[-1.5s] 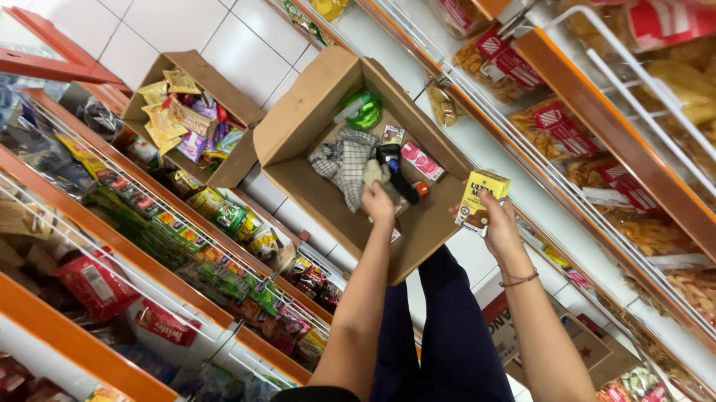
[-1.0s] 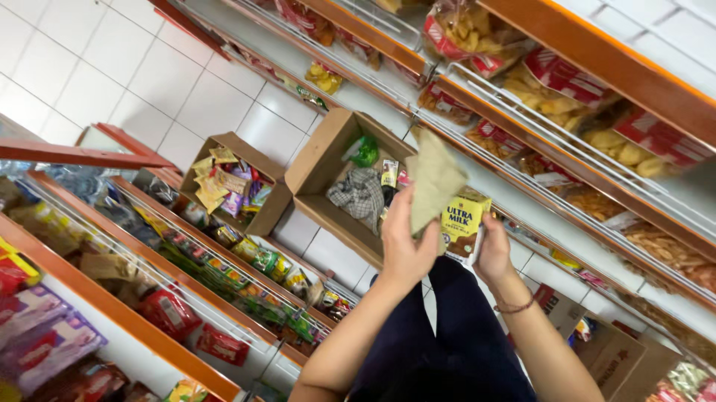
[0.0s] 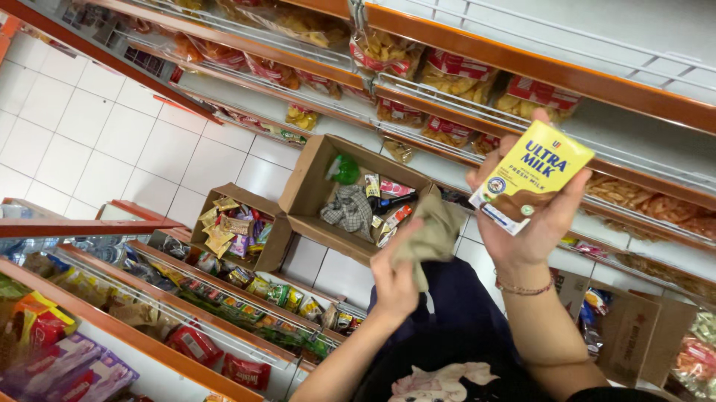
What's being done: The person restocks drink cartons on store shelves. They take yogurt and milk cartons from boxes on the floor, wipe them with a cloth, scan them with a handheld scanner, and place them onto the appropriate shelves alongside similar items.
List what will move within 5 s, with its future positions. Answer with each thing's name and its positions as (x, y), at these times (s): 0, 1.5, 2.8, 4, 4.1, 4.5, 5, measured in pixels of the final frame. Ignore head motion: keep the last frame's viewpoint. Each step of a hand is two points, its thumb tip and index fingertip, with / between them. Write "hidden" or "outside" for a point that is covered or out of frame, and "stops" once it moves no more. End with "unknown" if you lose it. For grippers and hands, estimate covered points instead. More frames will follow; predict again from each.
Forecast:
yellow Ultra Milk carton: (530, 176) (426, 220) (427, 192) (413, 213) (413, 213) (417, 210) (420, 210)
olive green cloth: (431, 232) (395, 179) (395, 215) (375, 202) stops
checkered cloth: (348, 209) (348, 209) (348, 209) (348, 205) (355, 202) (348, 176) (403, 201)
left hand: (406, 247)/(418, 223) (397, 232)/(394, 183) (421, 250)/(409, 207) (371, 203)/(341, 196) (368, 206)/(352, 205) (353, 190)/(340, 183) (426, 232)/(412, 198)
right hand: (585, 181)/(534, 129) (414, 257)/(417, 210) (413, 210)/(423, 182) (418, 206)/(413, 196) (417, 208)/(414, 196) (417, 210)/(412, 195) (439, 208)/(417, 195)

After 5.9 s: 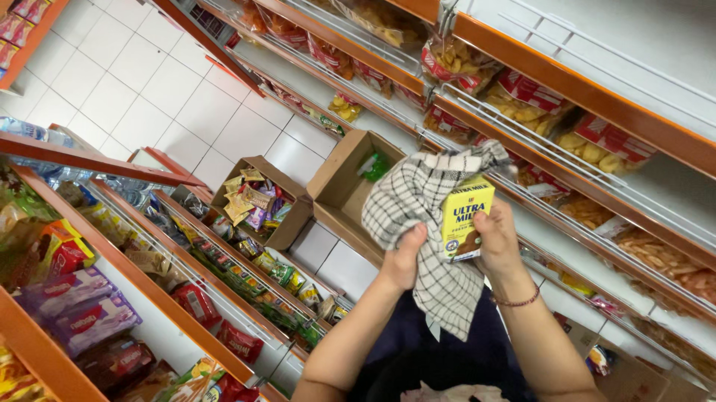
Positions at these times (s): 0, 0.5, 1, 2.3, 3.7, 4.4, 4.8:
yellow Ultra Milk carton: (467, 220) (481, 200) (456, 222) (455, 208) (489, 204) (543, 229) outside
checkered cloth: (423, 223) (431, 211) (401, 215) (382, 222) stops
black handheld barcode scanner: hidden hidden hidden (437, 212) (444, 269) (474, 261) (669, 282)
left hand: (422, 229)/(449, 218) (453, 220)/(452, 190) (413, 209)/(400, 196) (435, 204)/(435, 212) (443, 305)/(437, 278) (487, 298)/(485, 263) (652, 309)/(686, 256)
right hand: (474, 210)/(459, 198) (477, 207)/(457, 181) (422, 237)/(481, 205) (456, 217)/(466, 201) (493, 197)/(494, 185) (534, 256)/(566, 200) (660, 253)/outside

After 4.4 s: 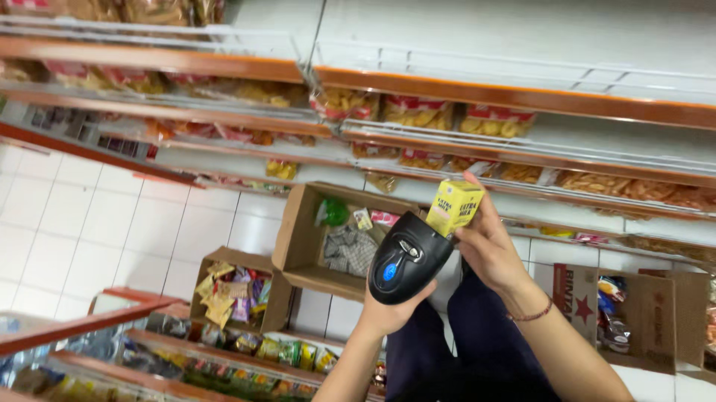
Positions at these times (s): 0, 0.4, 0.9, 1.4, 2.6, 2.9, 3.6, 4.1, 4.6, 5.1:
yellow Ultra Milk carton: (453, 208) (574, 158) outside outside outside outside outside hidden hidden hidden
black handheld barcode scanner: (407, 259) (542, 222) (692, 21) outside outside outside (355, 84) (337, 237) stops
yellow Ultra Milk carton: (362, 219) (362, 219) (362, 219) (362, 219) (362, 219) (362, 219) (362, 219) (362, 219) (362, 219) (346, 221)
left hand: (435, 285)/(423, 254) (539, 247)/(547, 194) (655, 80)/(627, 8) outside outside outside (383, 118)/(357, 82) (359, 236)/(353, 237) (352, 232)/(352, 237) (351, 235)/(352, 238)
right hand: (457, 232)/(465, 174) (541, 194)/(601, 138) (600, 15)/outside outside outside outside outside (334, 177)/(324, 173) (353, 215)/(346, 214) (354, 221)/(350, 219)

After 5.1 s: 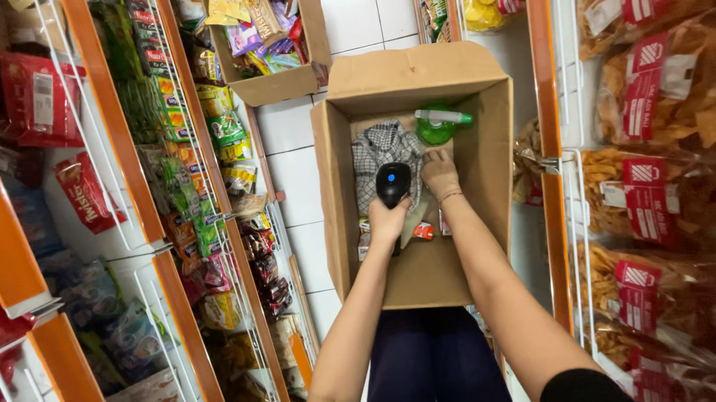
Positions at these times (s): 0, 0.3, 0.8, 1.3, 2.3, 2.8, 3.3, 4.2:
black handheld barcode scanner: (393, 185) (391, 188) outside outside (444, 196) (425, 184) stops
yellow Ultra Milk carton: (444, 196) (424, 160) outside hidden (631, 375) outside hidden hidden
left hand: (409, 199)/(403, 198) (408, 202)/(405, 206) outside/(446, 398) outside (423, 202)/(440, 183) (482, 222)/(488, 200) unknown
right hand: (427, 172)/(428, 164) (419, 174)/(436, 151) (518, 236)/(485, 176) outside/(631, 226) (570, 324)/(587, 297) (588, 359)/(611, 317) unknown

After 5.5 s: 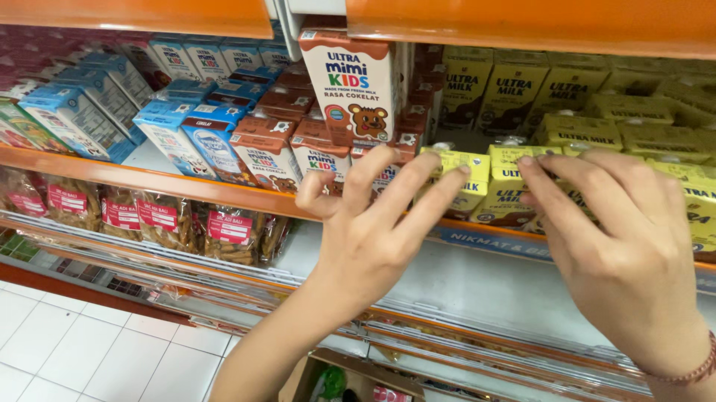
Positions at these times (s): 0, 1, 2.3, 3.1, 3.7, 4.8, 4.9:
yellow Ultra Milk carton: (515, 184) (539, 190) hidden hidden hidden hidden hidden
pink yogurt drink carton: (390, 395) (390, 395) (398, 378) (374, 387) outside outside outside
left hand: (428, 203)/(450, 168) (395, 290)/(410, 267) (392, 381)/(393, 364) (377, 379)/(362, 383) outside outside outside
right hand: (531, 198)/(526, 161) (506, 268)/(513, 257) (388, 386)/(385, 379) outside/(375, 373) outside outside outside

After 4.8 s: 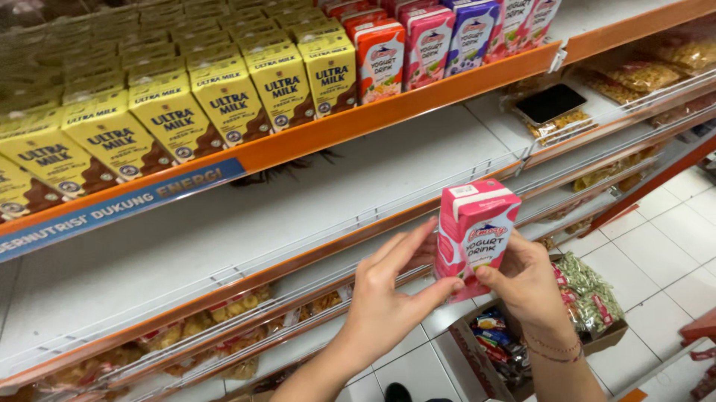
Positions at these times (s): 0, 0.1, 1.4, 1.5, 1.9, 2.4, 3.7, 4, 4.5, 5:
pink yogurt drink carton: (475, 238) (489, 214) (528, 10) (525, 8) outside outside outside outside outside hidden
pink yogurt drink carton: (539, 20) (539, 20) (539, 20) (539, 20) (539, 20) (539, 20) (515, 23) (516, 20) (515, 15) hidden
left hand: (463, 286)/(438, 215) (471, 269)/(449, 198) (507, 73)/(506, 25) (508, 70)/(504, 22) (512, 49)/(503, 9) (499, 39)/(494, 10) (495, 35)/(497, 10) (495, 32)/(497, 3) (500, 41)/(513, 9) (416, 177)/(423, 159)
right hand: (477, 269)/(471, 236) (490, 247)/(487, 213) (511, 67)/(515, 40) (508, 63)/(518, 39) (509, 44)/(526, 10) (510, 40)/(521, 5) (529, 22)/outside (533, 9)/outside (525, 18)/outside (445, 130)/(453, 113)

